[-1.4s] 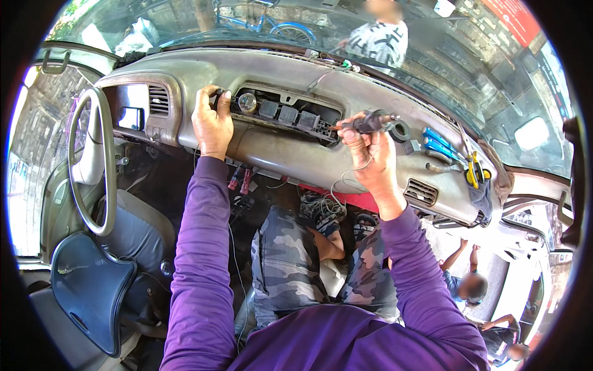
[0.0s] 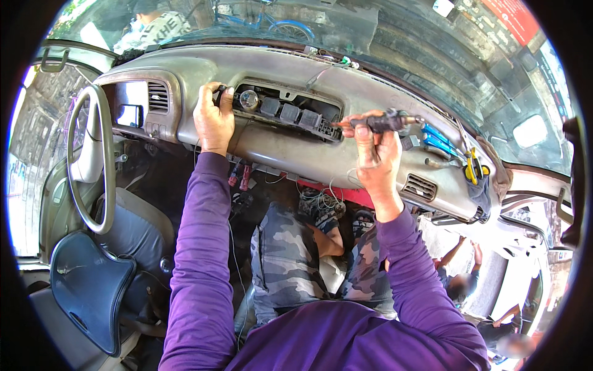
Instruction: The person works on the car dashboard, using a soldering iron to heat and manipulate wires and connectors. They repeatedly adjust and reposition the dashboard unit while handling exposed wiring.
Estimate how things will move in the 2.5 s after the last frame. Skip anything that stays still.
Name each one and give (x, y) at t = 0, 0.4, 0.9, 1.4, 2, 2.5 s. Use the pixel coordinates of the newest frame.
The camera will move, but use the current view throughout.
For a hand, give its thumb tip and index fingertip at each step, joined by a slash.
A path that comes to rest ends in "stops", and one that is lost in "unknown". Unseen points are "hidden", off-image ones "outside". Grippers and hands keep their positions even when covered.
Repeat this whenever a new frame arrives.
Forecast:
black and orange handheld probe tool: (377, 122) (374, 120) (367, 111) (423, 132) (410, 279) (380, 263)
black fuse and relay box: (281, 110) (280, 110) (280, 111) (287, 106) (277, 97) (305, 126)
left hand: (231, 88)/(220, 85) (231, 88)/(220, 85) (230, 89)/(219, 86) (232, 84)/(220, 82) (223, 72)/(200, 68) (335, 234)/(339, 194)
right hand: (360, 122)/(359, 114) (355, 125)/(357, 118) (350, 114)/(350, 114) (419, 133)/(409, 125) (398, 284)/(412, 265) (382, 273)/(380, 257)

